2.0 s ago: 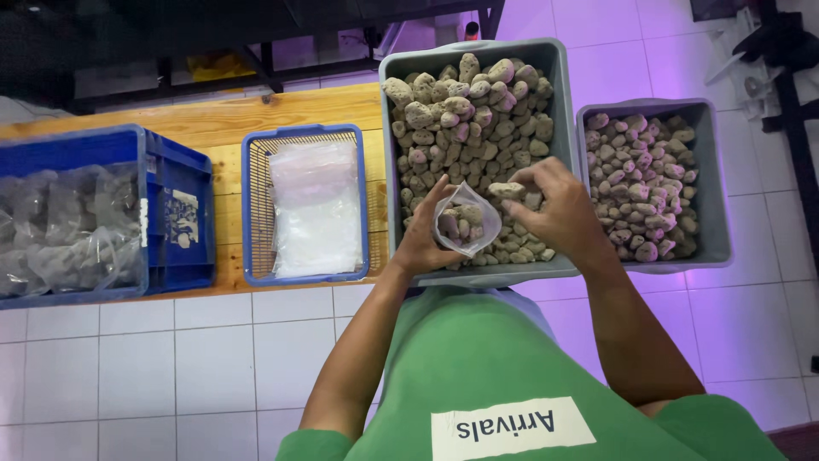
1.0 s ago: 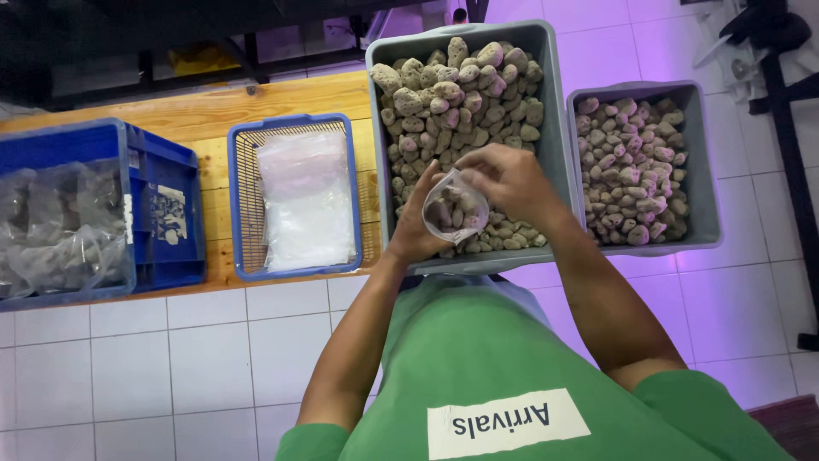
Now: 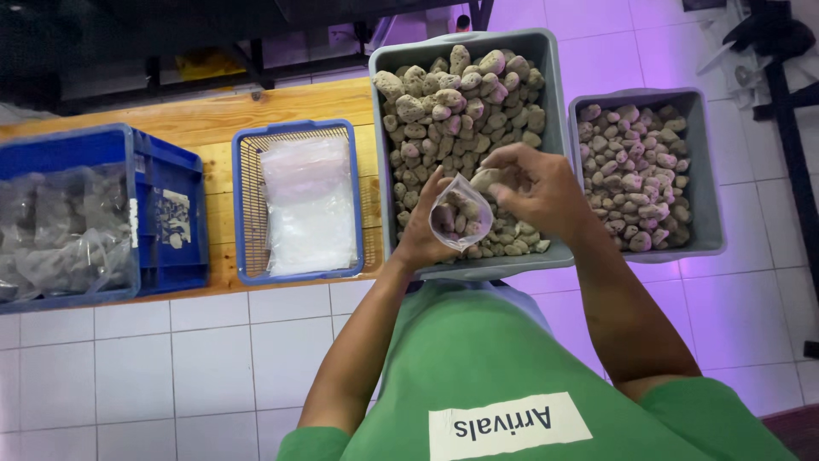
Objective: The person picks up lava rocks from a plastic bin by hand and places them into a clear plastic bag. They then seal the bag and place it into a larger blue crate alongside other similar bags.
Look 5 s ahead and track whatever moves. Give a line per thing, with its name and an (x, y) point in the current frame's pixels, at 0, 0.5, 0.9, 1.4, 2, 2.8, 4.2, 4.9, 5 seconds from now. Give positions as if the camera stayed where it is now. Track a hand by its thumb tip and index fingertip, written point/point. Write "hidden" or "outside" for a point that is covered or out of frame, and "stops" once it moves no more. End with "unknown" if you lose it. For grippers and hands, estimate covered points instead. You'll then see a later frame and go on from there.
right hand: (489, 192)/(486, 163) (505, 190)/(513, 175) (516, 208)/(519, 184) (476, 200)/(465, 176) (502, 205)/(503, 195) (495, 189)/(497, 175) (503, 180)/(505, 165) (492, 215)/(500, 215) (488, 223)/(498, 223)

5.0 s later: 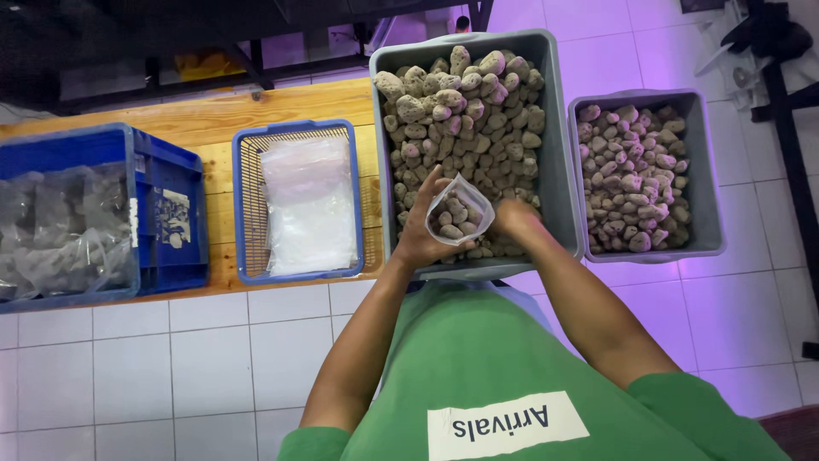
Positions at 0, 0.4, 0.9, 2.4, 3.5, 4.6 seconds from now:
clear zip bag of lava rocks: (459, 214) (461, 214) (461, 216) (505, 193) stops
left hand: (477, 246)/(437, 166) (476, 246)/(438, 167) (477, 247)/(439, 167) (533, 233)/(511, 187) (495, 198)/(491, 186) (478, 185)/(479, 188)
right hand: (489, 223)/(499, 223) (488, 227)/(504, 219) (483, 199)/(483, 177) (537, 218)/(532, 184) (517, 184)/(516, 172) (533, 176)/(534, 174)

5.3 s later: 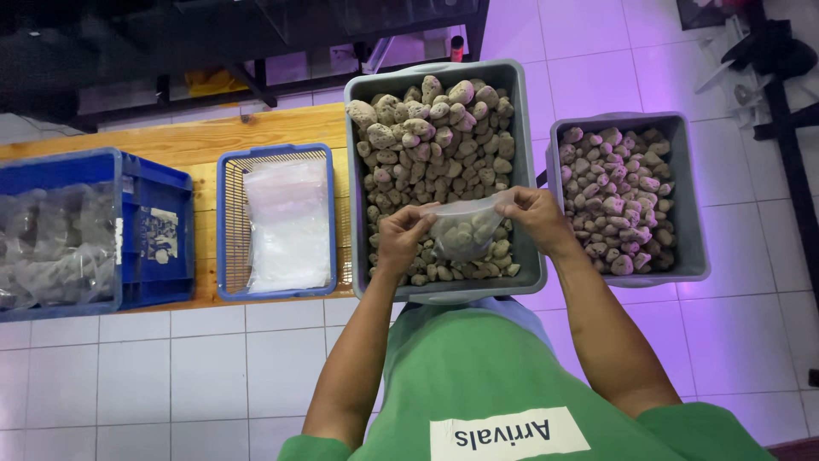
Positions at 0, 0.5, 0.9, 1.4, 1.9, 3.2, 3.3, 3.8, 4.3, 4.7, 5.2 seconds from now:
clear zip bag of lava rocks: (466, 228) (464, 229) (462, 229) (463, 228) (451, 221) (324, 236) (317, 240) (240, 237) (152, 251) (110, 255) (25, 245)
left hand: (436, 214)/(438, 219) (439, 212)/(439, 213) (448, 214)/(448, 211) (478, 261)/(456, 192) (457, 208)/(421, 201) (332, 257)/(328, 222) (322, 255)/(322, 231) (236, 256)/(244, 226) (165, 283)/(157, 242) (119, 291)/(97, 244) (17, 267)/(17, 239)
right hand: (492, 206)/(495, 204) (483, 208)/(486, 207) (478, 209)/(482, 209) (466, 213)/(474, 209) (456, 213)/(452, 201) (322, 286)/(341, 227) (314, 282)/(331, 228) (235, 277)/(252, 234) (145, 273)/(171, 244) (127, 276)/(143, 246) (53, 287)/(76, 251)

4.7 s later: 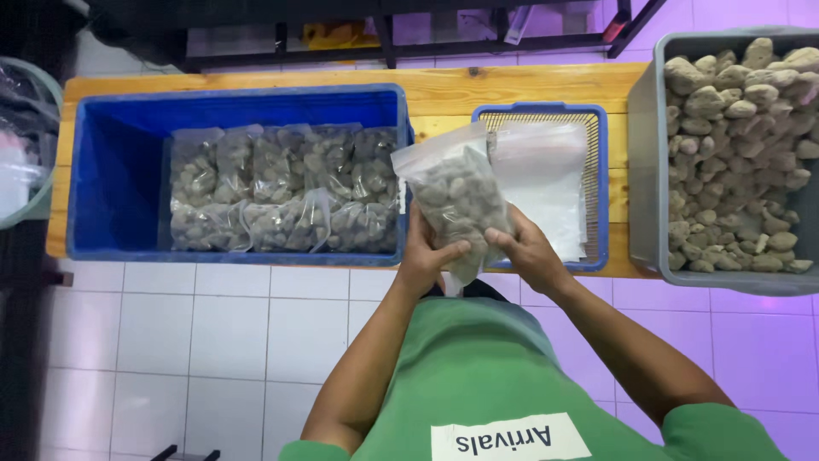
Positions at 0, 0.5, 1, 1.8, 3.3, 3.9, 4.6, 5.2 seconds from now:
clear zip bag of lava rocks: (456, 205) (354, 183) (271, 182) (209, 179) (101, 162) (142, 162) stops
left hand: (471, 246)/(437, 191) (366, 207)/(350, 176) (287, 233)/(278, 172) (219, 201)/(213, 165) (91, 191)/(102, 176) (188, 193)/(193, 194) (98, 186)/(144, 195) (280, 214)/(289, 197)
right hand: (486, 230)/(484, 198) (390, 233)/(401, 197) (300, 227)/(317, 190) (225, 186)/(241, 160) (128, 162)/(167, 150) (114, 162)/(148, 160) (133, 163)/(153, 149) (271, 198)/(277, 192)

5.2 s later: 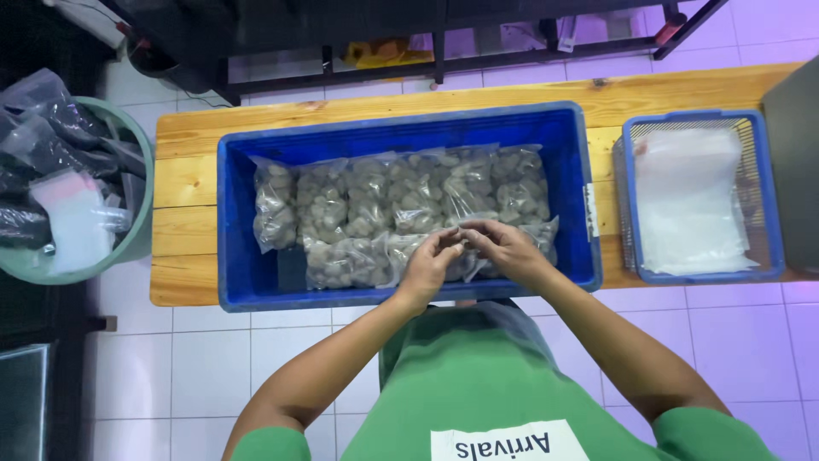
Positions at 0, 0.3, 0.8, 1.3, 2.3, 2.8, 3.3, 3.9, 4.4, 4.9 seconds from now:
clear plastic zip bag: hidden hidden (690, 193) (690, 193) (710, 200) (720, 186) (740, 184) (748, 194) (788, 208) outside
left hand: (459, 247)/(457, 228) (492, 239)/(491, 219) (576, 233)/(578, 211) (715, 234)/(721, 226) (689, 216)/(691, 214) (691, 164)/(693, 179) (740, 193)/(726, 191) (738, 202)/(727, 211) (806, 241)/(803, 247) (817, 276)/outside
right hand: (468, 233)/(460, 225) (508, 223)/(498, 212) (596, 221)/(585, 207) (760, 202)/(740, 196) (781, 216)/(773, 208) (748, 219)/(746, 218) (773, 212)/(767, 207) (799, 202)/(798, 194) (802, 207)/(795, 197) outside

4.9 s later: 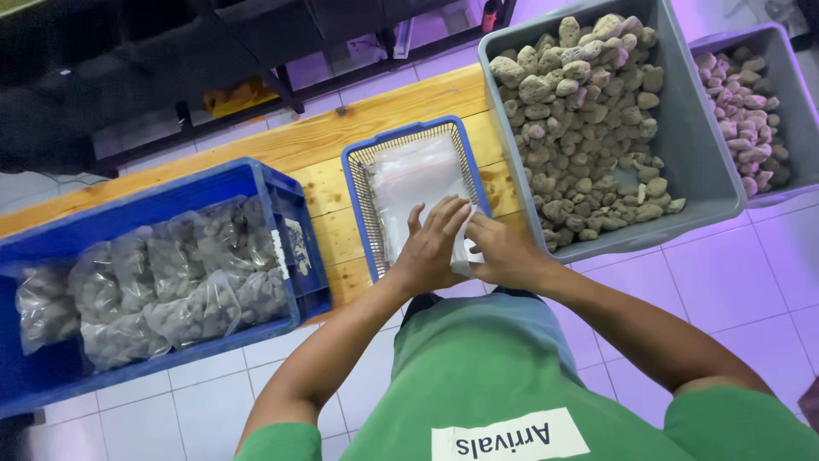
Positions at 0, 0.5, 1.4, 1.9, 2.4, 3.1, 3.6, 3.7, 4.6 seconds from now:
clear plastic zip bag: (463, 241) (557, 191) (653, 171) (654, 176) (640, 187) (652, 172) (632, 167) (629, 172) (617, 188)
handful of lava rocks: hidden hidden (712, 117) (634, 191) (633, 200) hidden hidden hidden hidden
left hand: (474, 272)/(468, 207) (567, 219)/(496, 159) (657, 204)/(618, 133) (663, 205)/(596, 134) (658, 226)/(579, 145) (665, 203)/(598, 129) (653, 197)/(556, 125) (649, 198)/(554, 129) (639, 214)/(561, 150)
right hand: (465, 261)/(454, 240) (565, 216)/(552, 177) (701, 149)/(700, 117) (636, 153)/(630, 142) (611, 188)/(600, 169) (684, 122)/(672, 106) (567, 247)/(552, 235) (558, 244)/(549, 230) (626, 185)/(626, 179)

